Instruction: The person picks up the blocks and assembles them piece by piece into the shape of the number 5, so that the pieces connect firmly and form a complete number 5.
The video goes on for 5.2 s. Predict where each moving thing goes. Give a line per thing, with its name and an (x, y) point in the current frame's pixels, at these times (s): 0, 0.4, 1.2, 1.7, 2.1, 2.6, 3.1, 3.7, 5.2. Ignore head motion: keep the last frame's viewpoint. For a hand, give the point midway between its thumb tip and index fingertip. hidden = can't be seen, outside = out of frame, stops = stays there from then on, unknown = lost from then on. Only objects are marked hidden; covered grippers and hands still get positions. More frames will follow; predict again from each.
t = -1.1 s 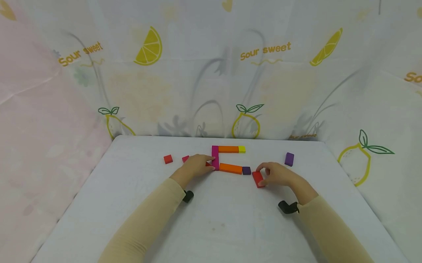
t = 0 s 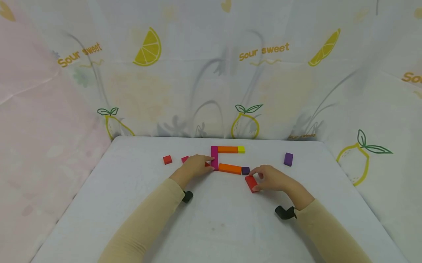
left hand: (210, 164) (210, 164) (210, 164) (211, 164) (211, 164) (210, 164) (210, 164) (210, 164) (200, 161)
right hand: (248, 184) (245, 184) (245, 183) (245, 183) (244, 183) (245, 183) (245, 182) (245, 183) (260, 167)

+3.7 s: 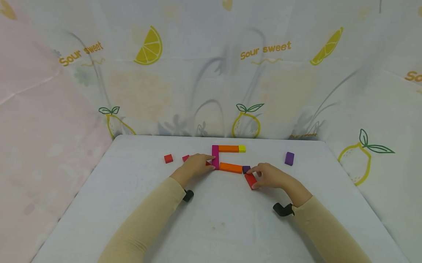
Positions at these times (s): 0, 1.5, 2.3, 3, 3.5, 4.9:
purple rectangular block: (289, 159) (289, 159) (289, 159) (289, 158) (288, 159) (274, 172)
red rectangular block: hidden (204, 163) (204, 163) (204, 163) (203, 164) (206, 182)
left hand: (211, 163) (201, 160) (201, 163) (201, 165) (200, 166) (203, 184)
right hand: (246, 182) (261, 166) (281, 158) (285, 158) (284, 160) (269, 174)

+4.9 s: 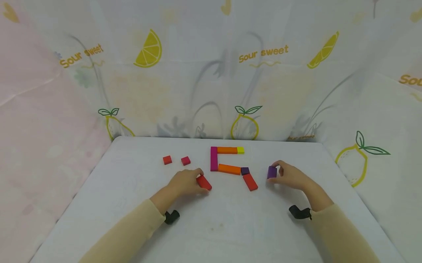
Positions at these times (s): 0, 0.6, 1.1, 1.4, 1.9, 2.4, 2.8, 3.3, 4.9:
purple rectangular block: (272, 173) (264, 183) (259, 191) (255, 195) (254, 199) (252, 200) stops
red rectangular block: (204, 183) (211, 191) (218, 195) (221, 197) (223, 199) (221, 199) (223, 202) (230, 205) (234, 207)
left hand: (201, 185) (207, 194) (214, 199) (217, 200) (219, 201) (218, 200) (216, 200) (221, 205) (226, 210)
right hand: (267, 175) (259, 186) (253, 193) (250, 198) (248, 202) stops

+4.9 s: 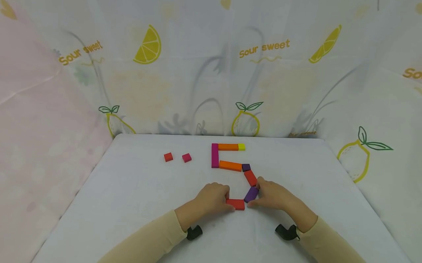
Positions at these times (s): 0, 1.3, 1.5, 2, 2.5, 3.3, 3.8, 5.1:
left hand: (227, 206) (225, 207) (225, 207) (225, 207) (225, 206) (225, 206) (225, 205) (193, 172)
right hand: (249, 199) (250, 199) (250, 199) (250, 199) (250, 199) (250, 199) (250, 198) (236, 203)

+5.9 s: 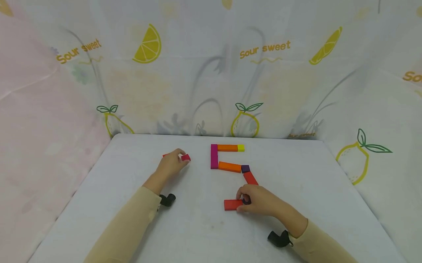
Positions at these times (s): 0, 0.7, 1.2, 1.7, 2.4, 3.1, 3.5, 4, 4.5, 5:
small pink square block: (186, 158) (186, 158) (186, 160) (191, 168) (206, 186) (212, 199) (214, 201) (217, 202) stops
left hand: (182, 158) (181, 159) (182, 161) (187, 170) (202, 188) (209, 200) (211, 203) (214, 204) stops

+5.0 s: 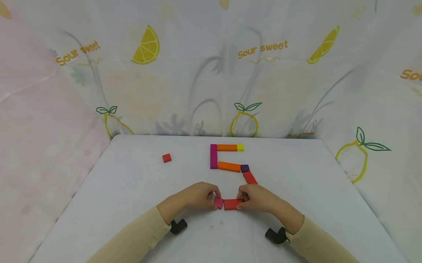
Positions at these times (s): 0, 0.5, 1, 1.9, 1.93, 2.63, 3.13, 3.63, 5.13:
small red square block: (167, 158) (167, 158) (167, 158) (167, 158) (167, 158) (167, 158) (167, 158) (167, 157) (183, 168)
left hand: (215, 204) (216, 205) (216, 204) (196, 178) (195, 177) (174, 160) (166, 156) (163, 158) (179, 170)

